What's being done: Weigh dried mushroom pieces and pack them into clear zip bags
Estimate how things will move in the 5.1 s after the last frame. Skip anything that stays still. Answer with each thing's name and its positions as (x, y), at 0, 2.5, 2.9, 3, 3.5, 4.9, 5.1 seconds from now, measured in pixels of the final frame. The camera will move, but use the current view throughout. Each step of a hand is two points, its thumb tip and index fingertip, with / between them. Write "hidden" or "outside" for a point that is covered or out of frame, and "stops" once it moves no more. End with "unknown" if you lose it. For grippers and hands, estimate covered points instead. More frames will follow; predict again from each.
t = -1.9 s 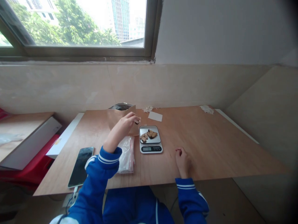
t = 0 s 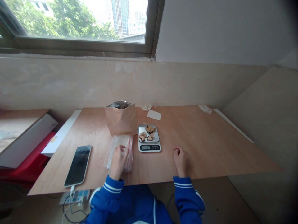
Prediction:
brown kraft paper pouch: (121, 119) hidden (126, 127) (127, 127) (120, 119) stops
pale curved mushroom slice: (150, 138) (174, 144) (174, 144) (173, 144) (173, 144) (176, 144) (178, 143)
long dark mushroom slice: hidden hidden hidden hidden (132, 110) (151, 136) (151, 136)
right hand: (177, 151)/(174, 150) (176, 141)/(176, 143) (176, 141)/(176, 143) (176, 141)/(176, 143) (176, 141)/(175, 143) (178, 141)/(178, 143) (180, 142)/(181, 143)

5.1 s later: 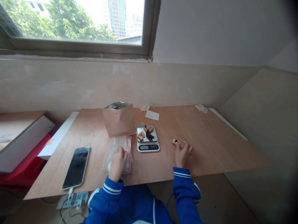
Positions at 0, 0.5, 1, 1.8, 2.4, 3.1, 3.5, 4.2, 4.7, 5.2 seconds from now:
clear zip bag: (119, 152) (135, 142) (130, 140) (133, 139) (132, 140) (133, 141) (133, 141) (133, 143) (137, 143) (133, 148)
tan mushroom piece with dark edges: (141, 136) (141, 136) (141, 136) (141, 136) (141, 136) (134, 142) (135, 142) hidden hidden hidden
curved brown mushroom piece: (149, 129) (149, 129) (149, 129) (149, 129) (149, 129) (147, 130) (149, 131) (135, 138) hidden hidden
left hand: (126, 151)/(125, 155) (127, 142)/(126, 148) (126, 135)/(128, 137) (130, 136)/(132, 133) (127, 136)/(128, 142) (128, 137)/(130, 138) (128, 138)/(129, 142) (126, 137)/(129, 139) (129, 139)/(130, 139) (119, 138)/(123, 142)
right hand: (178, 141)/(178, 142) (143, 138)/(144, 144) (149, 139)/(147, 135) (139, 125)/(137, 131) (142, 139)/(139, 135) (146, 126)/(144, 124) (147, 131)/(146, 129) (138, 130)/(139, 127) (142, 139)/(138, 135) (145, 139)/(140, 144)

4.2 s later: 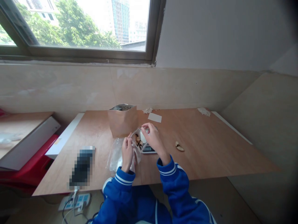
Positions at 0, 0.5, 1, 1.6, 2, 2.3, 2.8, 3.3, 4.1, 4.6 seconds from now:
clear zip bag: (137, 144) (141, 143) (138, 148) (137, 149) (137, 149) (137, 149) (140, 149) stops
left hand: (131, 138)/(133, 139) (133, 140)/(134, 140) (124, 138)/(128, 142) (122, 139)/(125, 141) (124, 141)/(125, 144) (121, 140)/(123, 143) (123, 143)/(125, 144) (125, 143)/(125, 145) (129, 143)/(129, 144) (131, 145)/(131, 144)
right hand: (142, 131)/(142, 128) (146, 140)/(142, 136) (149, 139)/(144, 145) (154, 144)/(148, 145) (153, 143)/(153, 147) (151, 142)/(149, 143) (158, 140)/(154, 141) (160, 140)/(157, 142) (156, 141)/(153, 142) (152, 141)/(150, 142)

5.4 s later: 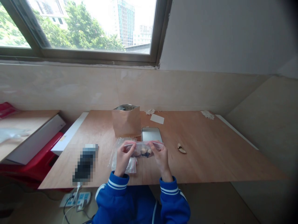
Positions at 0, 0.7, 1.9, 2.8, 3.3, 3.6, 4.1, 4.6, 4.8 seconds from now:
clear zip bag: (143, 149) (143, 149) (143, 146) (146, 142) (168, 134) (175, 132) stops
pale curved mushroom slice: (182, 149) (182, 149) (182, 149) (182, 149) (182, 149) (182, 149) (180, 144) (152, 132) (152, 132)
left hand: (135, 144)/(135, 144) (137, 146)/(138, 146) (140, 142)/(140, 141) (131, 133)/(138, 141) (129, 138)/(134, 143) (126, 138)/(131, 143) (124, 138)/(130, 144) (117, 134)/(122, 135) (117, 111)/(117, 106)
right hand: (150, 142)/(147, 144) (146, 146)/(146, 147) (145, 141)/(143, 142) (159, 133)/(151, 138) unknown

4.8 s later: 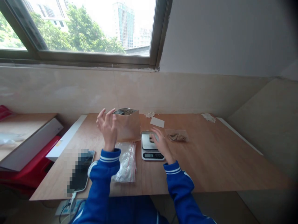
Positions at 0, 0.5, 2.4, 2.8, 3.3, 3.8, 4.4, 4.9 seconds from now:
brown kraft paper pouch: (127, 125) (124, 131) (129, 138) (124, 138) (127, 135) stops
round pale mushroom piece: hidden hidden hidden (131, 140) (155, 140) (158, 140) (159, 142) (168, 141)
small pale mushroom piece with dark rim: hidden hidden hidden (128, 135) (154, 135) (156, 135) hidden hidden
left hand: (115, 116)/(115, 111) (116, 129)/(115, 124) (118, 138)/(118, 135) (119, 136)/(119, 132) (117, 131)/(117, 128) stops
right hand: (153, 134)/(150, 129) (127, 141)/(121, 136) unknown

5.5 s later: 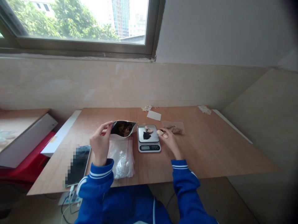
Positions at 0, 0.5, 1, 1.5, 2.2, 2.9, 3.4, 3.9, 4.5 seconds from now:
brown kraft paper pouch: (123, 129) (122, 124) (122, 121) (122, 121) (122, 125) (122, 126) (122, 126) (122, 126) (125, 134)
pale curved mushroom slice: (149, 129) (149, 129) (149, 129) (149, 129) (149, 129) (149, 129) (147, 124) (171, 138) (172, 142)
round pale mushroom piece: (160, 133) (151, 135) stops
small pale mushroom piece with dark rim: (165, 136) (170, 140) (174, 145) (173, 146) (162, 136) (152, 127) stops
left hand: (112, 126)/(111, 123) (109, 115)/(110, 114) (108, 114)/(106, 112) (109, 117)/(110, 114) (112, 129)/(112, 128) (111, 130)/(111, 130) (111, 131)/(111, 129) (112, 130)/(114, 129) (118, 136)/(117, 131)
right hand: (160, 135)/(160, 130) (165, 136)/(165, 132) (172, 144)/(173, 139) (171, 145)/(174, 139) (168, 144)/(168, 138) (150, 125)/(149, 124) (144, 123)/(146, 123) (169, 139)/(171, 137) (129, 143)/(121, 138)

